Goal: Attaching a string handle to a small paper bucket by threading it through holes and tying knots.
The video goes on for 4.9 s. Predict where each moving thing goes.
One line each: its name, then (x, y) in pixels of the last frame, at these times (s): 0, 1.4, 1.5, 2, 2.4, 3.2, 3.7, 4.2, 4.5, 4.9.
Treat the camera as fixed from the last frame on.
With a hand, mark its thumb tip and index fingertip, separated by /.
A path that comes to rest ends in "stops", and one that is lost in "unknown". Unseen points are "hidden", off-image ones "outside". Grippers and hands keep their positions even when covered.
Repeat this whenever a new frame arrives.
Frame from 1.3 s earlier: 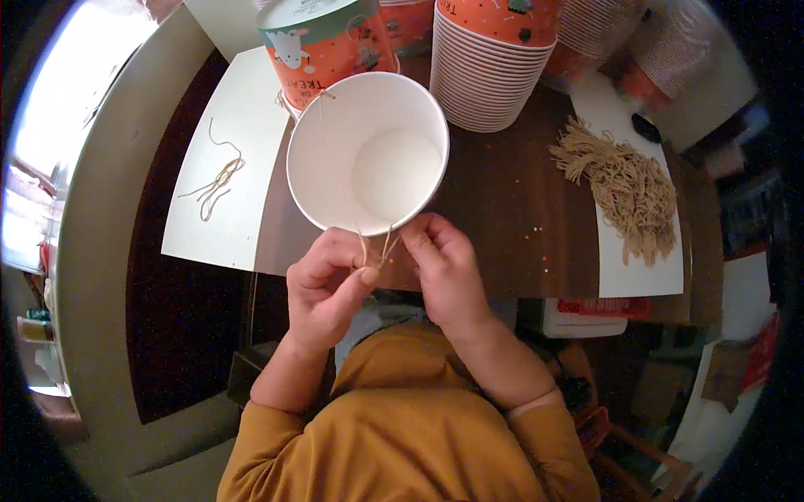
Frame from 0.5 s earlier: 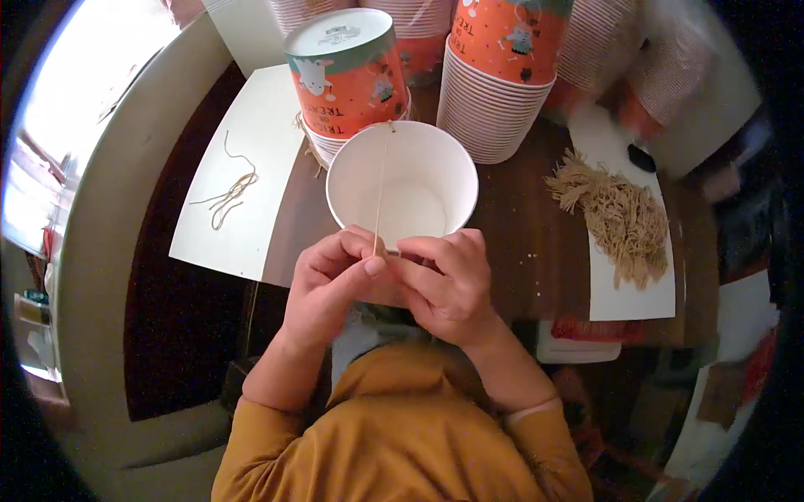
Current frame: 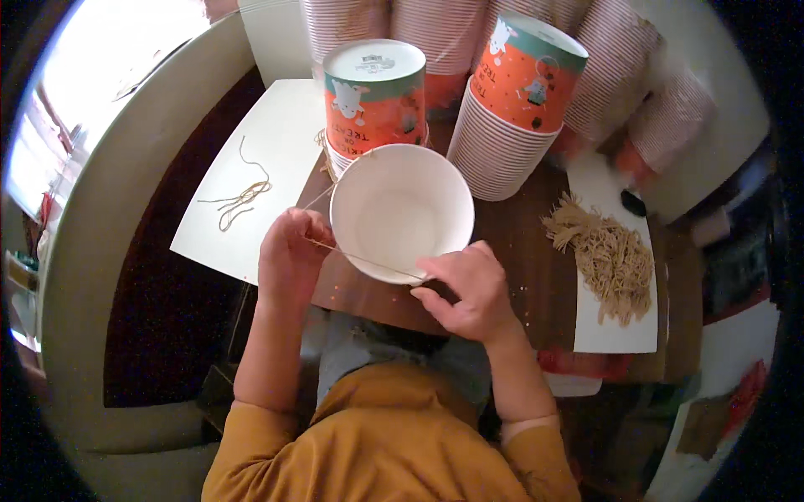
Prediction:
orange paper bucket: (402, 213) (383, 53) (387, 61) (373, 101) stops
orange paper bucket: (529, 73) (529, 73) (529, 73) (529, 73) (523, 73) (566, 152) (431, 242) (437, 253) stops
piece of tan twine: (314, 241) (376, 131) (380, 136) hidden hidden hidden hidden hidden hidden hidden
left hand: (300, 217)/(301, 237) (372, 90)/(315, 15) (377, 94)/(322, 21) (340, 168)/(304, 132) (454, 270)/(459, 246) (444, 260)/(439, 220) (362, 287)/(374, 274) (351, 261)/(374, 231) (355, 274)/(378, 254) (386, 259)/(404, 237)
right hand: (429, 278)/(433, 256) (435, 65)/(433, 44) (435, 71)/(433, 51) (508, 91)/(523, 61) (545, 51)/(557, 41) (663, 195)/(655, 187) (554, 289)/(554, 287) (624, 237)/(625, 234) (599, 245)/(595, 238) (665, 157)/(663, 160)

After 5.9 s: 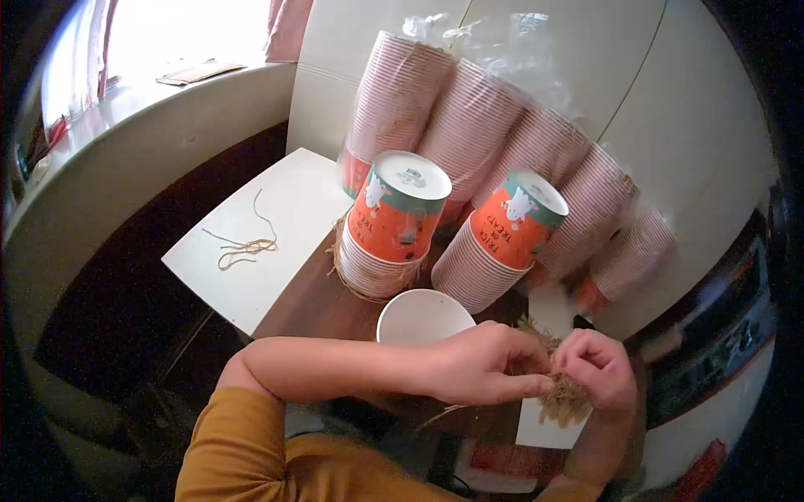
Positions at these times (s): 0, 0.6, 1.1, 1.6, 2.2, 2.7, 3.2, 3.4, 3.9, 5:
orange paper bucket: (425, 324) (425, 324) (425, 324) (425, 324) (425, 324) (419, 346) (429, 364) (429, 364) (431, 363) (450, 341)
piece of tan twine: (550, 376) (501, 370) (470, 360) (465, 357) (426, 356) (418, 387) (407, 407) (404, 408) (407, 406) (418, 382)
left hand: (544, 386)/(536, 378) (415, 380)/(417, 388) (379, 355)/(373, 372) (378, 350)/(372, 369) (412, 361)/(407, 360) (375, 400)/(395, 383) (366, 413)/(382, 402) (366, 414)/(382, 403) (367, 414)/(385, 401) (398, 377)/(412, 358)
right hand: (566, 364)/(565, 369) (600, 343)/(594, 353) (576, 338)/(577, 347) (571, 339)/(569, 345) (430, 356)/(423, 346) (434, 384)/(431, 383) (418, 404)/(417, 403) (417, 405)/(415, 403) (419, 404)/(415, 403) (432, 397)/(432, 383)

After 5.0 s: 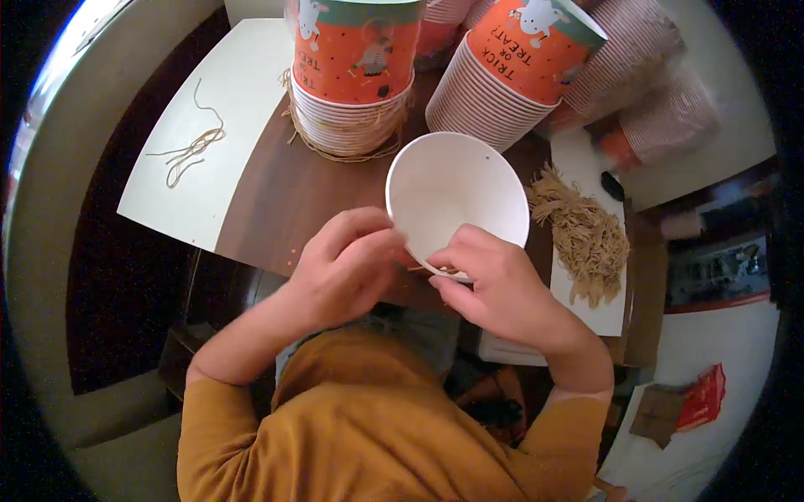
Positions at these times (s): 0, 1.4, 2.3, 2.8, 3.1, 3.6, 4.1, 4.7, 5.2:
orange paper bucket: (457, 205) (488, 184) (485, 196) (479, 200) (479, 204) (474, 208) (458, 204) (404, 183) (399, 182)
piece of tan twine: (420, 269) (456, 255) (442, 271) (435, 276) (425, 292) (422, 279) (412, 284) (400, 273) (399, 273)
left hand: (392, 265)/(404, 239) (440, 284)/(459, 260) (419, 286)/(434, 277) (416, 285)/(426, 272) (412, 280)/(421, 272) (403, 286)/(410, 277) (411, 278)/(407, 269) (391, 270)/(385, 264) (382, 274)/(392, 264)
right hand: (440, 289)/(439, 269) (445, 320)/(453, 300) (458, 277)/(465, 262) (447, 295)/(457, 283) (452, 294)/(473, 264) (443, 291)/(448, 286) (428, 285)/(437, 267) (411, 264)/(397, 257) (413, 260)/(399, 253)

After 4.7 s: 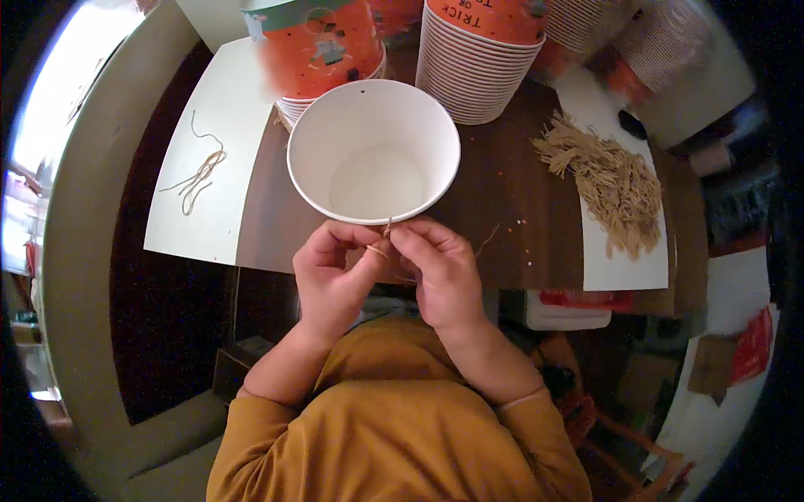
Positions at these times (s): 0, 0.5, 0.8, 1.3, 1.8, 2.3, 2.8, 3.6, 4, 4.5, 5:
orange paper bucket: (373, 153) (367, 153) (367, 153) (367, 152) (368, 148) (347, 157) (339, 159) (340, 160) (340, 160) (317, 182) (330, 171)
piece of tan twine: (388, 245) (387, 245) (383, 243) (378, 237) (376, 237) (378, 249) (372, 252) (365, 252) (358, 267) (347, 283) (351, 279)
left hand: (378, 243)/(371, 237) (372, 249)/(374, 235) (372, 245)/(373, 234) (371, 246)/(367, 233) (366, 246)/(361, 237) (368, 261)/(368, 255) (363, 264)/(362, 255) (348, 271)/(353, 257) (345, 293)/(349, 285) (340, 310)/(340, 307) (317, 334)/(319, 332)
right hand: (398, 233)/(384, 229) (399, 228)/(384, 225) (392, 229)/(378, 231) (386, 231)/(380, 230) (388, 231)/(385, 223) (397, 217)/(384, 218) (379, 228)/(365, 230) (405, 235)/(408, 220) (371, 267)/(359, 254) (349, 282)/(334, 272) (386, 238)/(373, 225)

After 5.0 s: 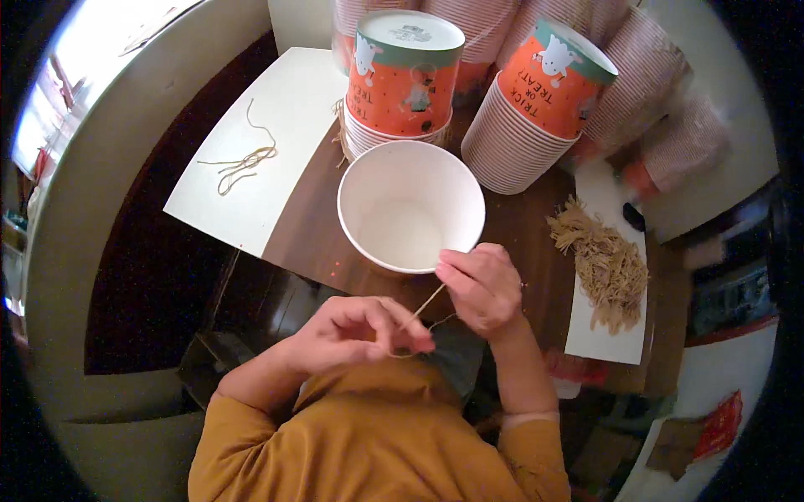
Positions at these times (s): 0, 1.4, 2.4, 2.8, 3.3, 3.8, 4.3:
orange paper bucket: (411, 207) (428, 231) (444, 238) (445, 234) stops
piece of tan twine: (422, 309) (401, 246) (506, 202) (489, 215) stops
left hand: (387, 354)/(390, 352) (393, 246)/(411, 210) (363, 243)/(365, 212) (354, 263)/(378, 218) (349, 269)/(359, 231) (369, 283)/(375, 257) (375, 282)/(378, 258)
right hand: (450, 280)/(444, 266) (449, 224)/(451, 186) (432, 251)/(425, 252) (411, 257)/(405, 257) stops

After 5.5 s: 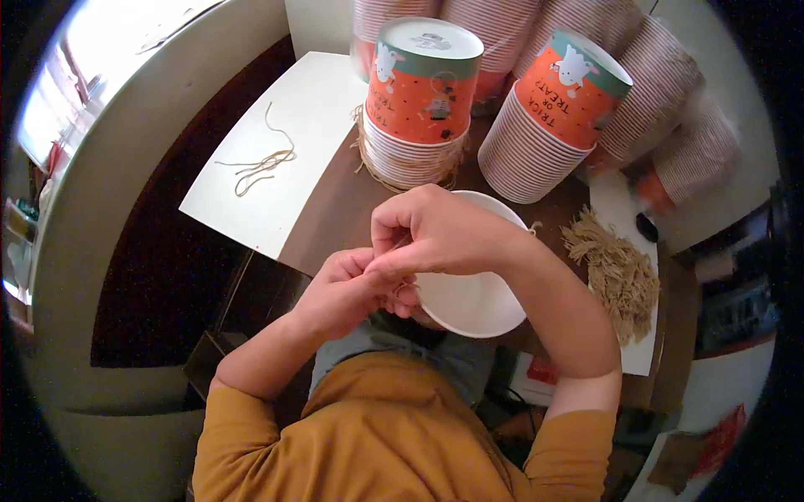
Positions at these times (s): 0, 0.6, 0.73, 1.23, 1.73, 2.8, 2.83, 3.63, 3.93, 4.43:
orange paper bucket: (472, 270) (480, 248) (494, 246) (507, 244) (461, 214) (416, 192) stops
piece of tan twine: (402, 284) (422, 265) (438, 269) (465, 295) (439, 276) (391, 255) (391, 255) (393, 254) (391, 251) (386, 255)
left hand: (394, 273)/(404, 276) (411, 277)/(418, 272) (428, 275)/(433, 267) (450, 293)/(454, 283) (431, 283)/(429, 274) (388, 265)/(381, 261) (387, 265)/(381, 261) (386, 267)/(386, 257) (385, 264)/(384, 257) (382, 263)/(382, 265)
right hand: (379, 273)/(397, 259) (430, 297)/(437, 283) (450, 287)/(458, 277) (470, 308)/(481, 302) (455, 288)/(465, 279) (408, 258)/(395, 251) (408, 258)/(395, 251) (404, 261)/(391, 254) (401, 260)/(392, 257) (411, 266)/(411, 258)

